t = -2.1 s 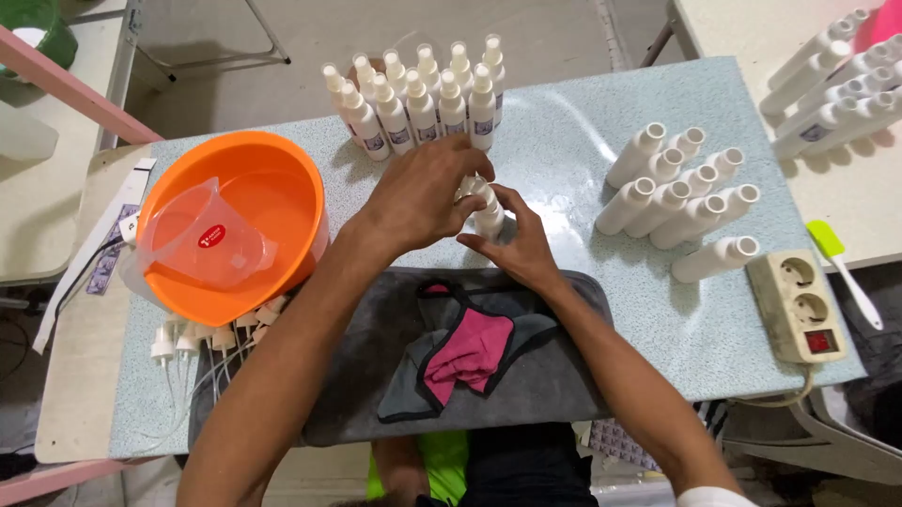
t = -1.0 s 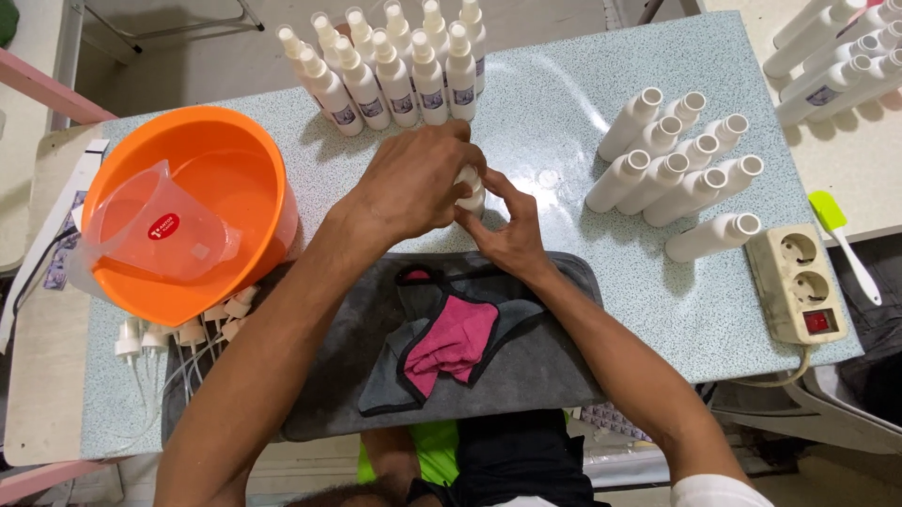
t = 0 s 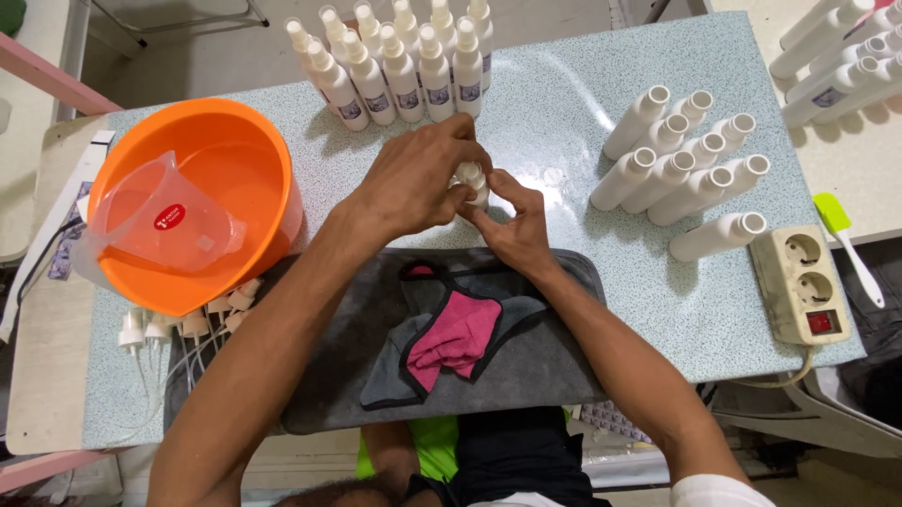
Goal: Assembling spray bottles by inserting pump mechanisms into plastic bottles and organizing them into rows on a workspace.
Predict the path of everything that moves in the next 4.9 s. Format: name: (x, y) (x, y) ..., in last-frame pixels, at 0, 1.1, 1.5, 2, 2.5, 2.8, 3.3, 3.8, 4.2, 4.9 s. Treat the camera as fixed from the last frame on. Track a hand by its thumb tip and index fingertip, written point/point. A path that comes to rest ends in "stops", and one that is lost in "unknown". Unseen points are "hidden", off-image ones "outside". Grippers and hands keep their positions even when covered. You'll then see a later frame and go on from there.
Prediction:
left hand: (470, 193)/(479, 172) (471, 198)/(484, 165) (471, 195)/(481, 176) (480, 181)/(473, 148) (463, 202)/(479, 182) (473, 179)/(465, 141) (467, 201)/(482, 186) (486, 169)/(460, 150) (478, 194)/(484, 156) (475, 179)/(459, 161)
right hand: (460, 203)/(462, 175) (460, 204)/(463, 182) (455, 204)/(457, 173) (459, 205)/(458, 192) (455, 205)/(457, 176) (454, 206)/(456, 191) (463, 197)/(457, 187) (461, 202)/(465, 171) (471, 204)/(488, 143) (465, 206)/(486, 137)

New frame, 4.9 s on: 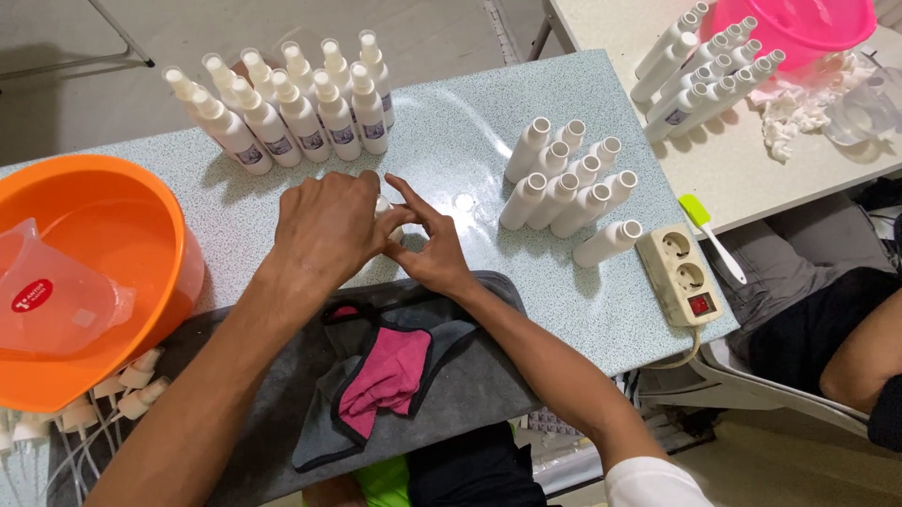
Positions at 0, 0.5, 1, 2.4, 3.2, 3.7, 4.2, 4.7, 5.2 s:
white spray bottle: (389, 220) (391, 220) (387, 216) (393, 232) (407, 249) (399, 237) (398, 235) (400, 243) (396, 227)
left hand: (384, 216)/(367, 200) (385, 229)/(389, 202) (394, 220)/(357, 194) (410, 213)/(356, 235) (440, 233)/(384, 260) (426, 208)/(373, 258) (426, 208)/(373, 255) (424, 214)/(376, 260) (400, 196)/(367, 232)
right hand: (380, 242)/(391, 174) (380, 239)/(391, 173) (375, 243)/(380, 177) (372, 244)/(369, 228) (391, 288)/(385, 271) (380, 264)/(382, 259) (380, 256)/(381, 254) (375, 267)/(385, 267) (371, 248)/(388, 248)

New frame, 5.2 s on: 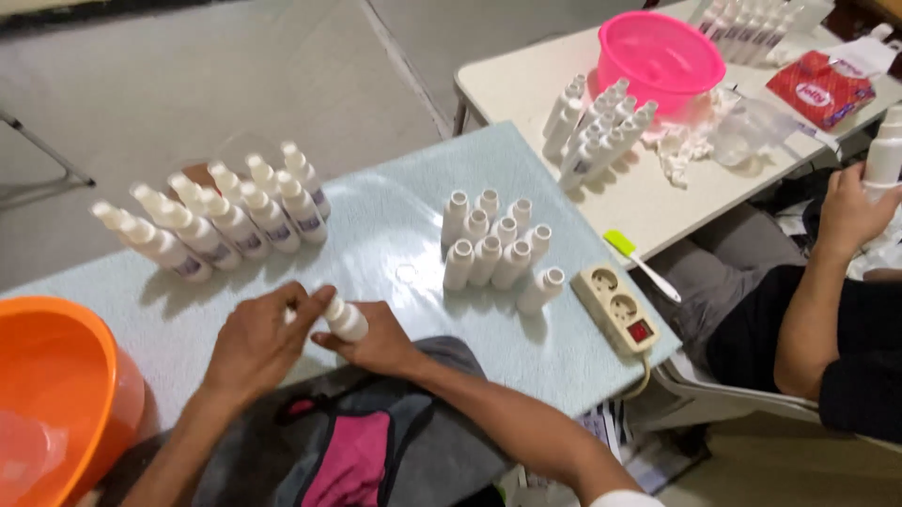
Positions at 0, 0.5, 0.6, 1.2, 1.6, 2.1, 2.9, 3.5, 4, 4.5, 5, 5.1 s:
white spray bottle: (340, 315) (360, 311) (365, 307) (351, 319) (337, 336) (340, 357) (338, 322) (333, 323) (346, 376) (338, 329) (329, 330) (321, 325)
crumpled white tissue: (290, 314) (302, 301) (318, 307) (332, 320) (337, 346) (337, 363) (333, 319) (336, 319) (331, 356) (347, 330) (323, 324) (322, 318)
left hand: (330, 291)/(306, 329) (281, 306)/(302, 279) (294, 315)/(321, 278) (389, 318)/(374, 297) (390, 318)/(373, 309) (366, 318)/(358, 310) (360, 299)/(357, 313) (353, 315)/(341, 337) (371, 358)/(384, 340) (365, 308)/(352, 319) (347, 332)/(346, 275) (349, 292)/(346, 299)
right hand: (316, 342)/(336, 337) (324, 322)/(337, 332) (333, 319)/(339, 326) (333, 357)/(344, 355) (335, 367)/(325, 324) (337, 404)/(324, 376) (332, 371)/(337, 372) (318, 370)/(314, 349) (332, 426)/(354, 422) (328, 391)/(313, 360) (314, 389)/(303, 338) (314, 392)/(302, 340)

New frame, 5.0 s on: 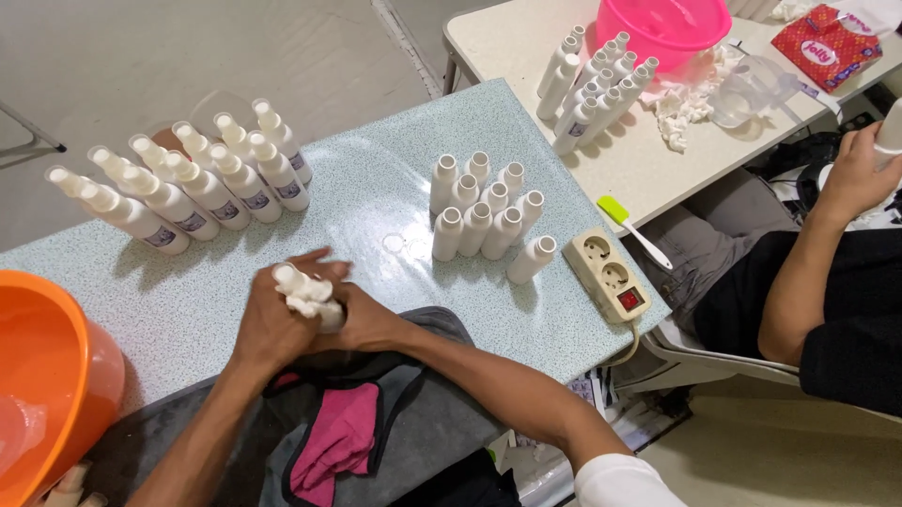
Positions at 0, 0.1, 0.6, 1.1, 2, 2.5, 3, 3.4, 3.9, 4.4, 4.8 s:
white spray bottle: (313, 299) (304, 293) (332, 295) (338, 314) (330, 320) (317, 288) (337, 326) (312, 295) (319, 303) (344, 282) (340, 263)
crumpled white tissue: (306, 293) (304, 286) (339, 294) (342, 314) (325, 315) (326, 286) (340, 337) (314, 290) (325, 326) (264, 275) (268, 271)
left hand: (332, 300)/(329, 242) (332, 259)/(329, 266) (357, 291)/(357, 279) (364, 323)/(379, 294) (367, 303)/(379, 283) (340, 272)/(347, 267) (377, 326)/(380, 326) (337, 281)/(336, 279) (364, 306)/(341, 261) (290, 243)/(308, 221) (300, 279)/(300, 244)
right hand: (300, 357)/(287, 306) (300, 361)/(286, 309) (310, 353)/(295, 308) (325, 350)/(310, 312) (327, 369)/(323, 370) (303, 330)/(295, 293) (322, 347)/(311, 295) (293, 345)/(285, 294) (309, 330)/(292, 308) (303, 322)/(326, 317) (302, 291)/(308, 278)

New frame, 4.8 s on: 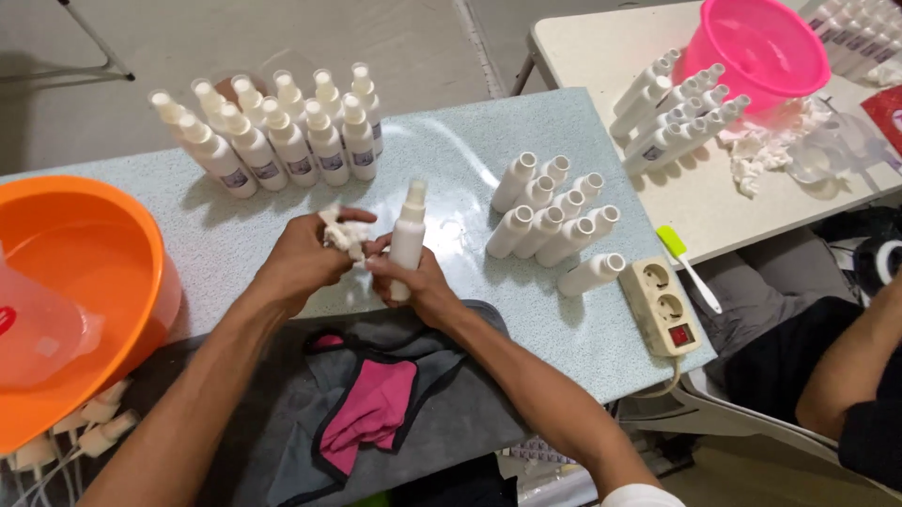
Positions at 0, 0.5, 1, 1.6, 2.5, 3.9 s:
white spray bottle: (407, 242) (392, 228) (377, 236) (386, 228) (391, 231) (410, 221)
left hand: (371, 249)/(377, 215) (419, 234)/(386, 194) (409, 222)/(350, 169) (430, 261)/(373, 197) (432, 249)/(374, 183) (426, 268)/(406, 206)
right hand: (367, 261)/(373, 250) (414, 224)/(372, 229) (380, 258)/(349, 249) (381, 274)/(341, 265) (407, 231)/(356, 212) (443, 225)/(376, 220)

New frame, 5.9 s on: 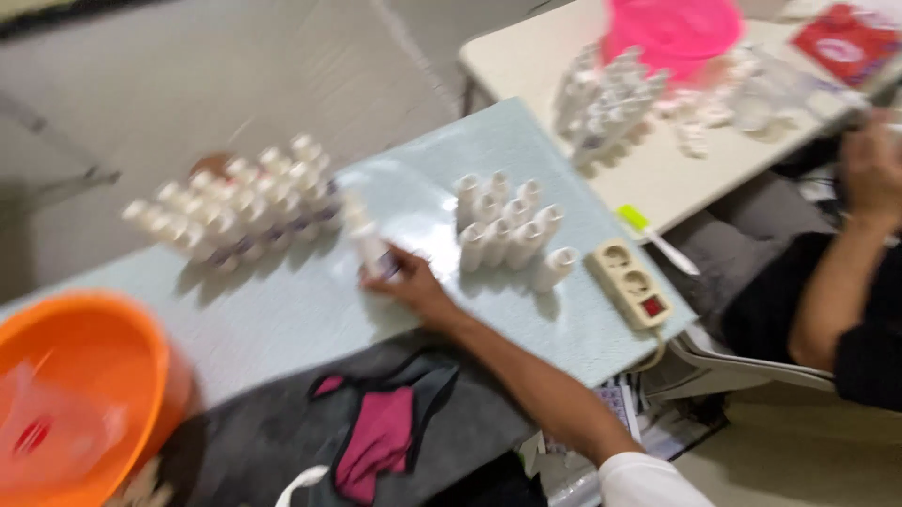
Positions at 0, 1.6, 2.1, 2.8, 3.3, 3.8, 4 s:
white spray bottle: (369, 242) (470, 297) (345, 363) (318, 377) (331, 368) (337, 381) (355, 357)
crumpled white tissue: hidden outside (207, 456) (288, 404) (323, 405) (310, 379) (377, 439)
right hand: (360, 284)/(369, 253) (468, 314)/(457, 278) (365, 344)/(309, 344) (336, 356)/(288, 359) (343, 356)/(306, 344) (359, 359)/(313, 360) (379, 341)/(318, 327)

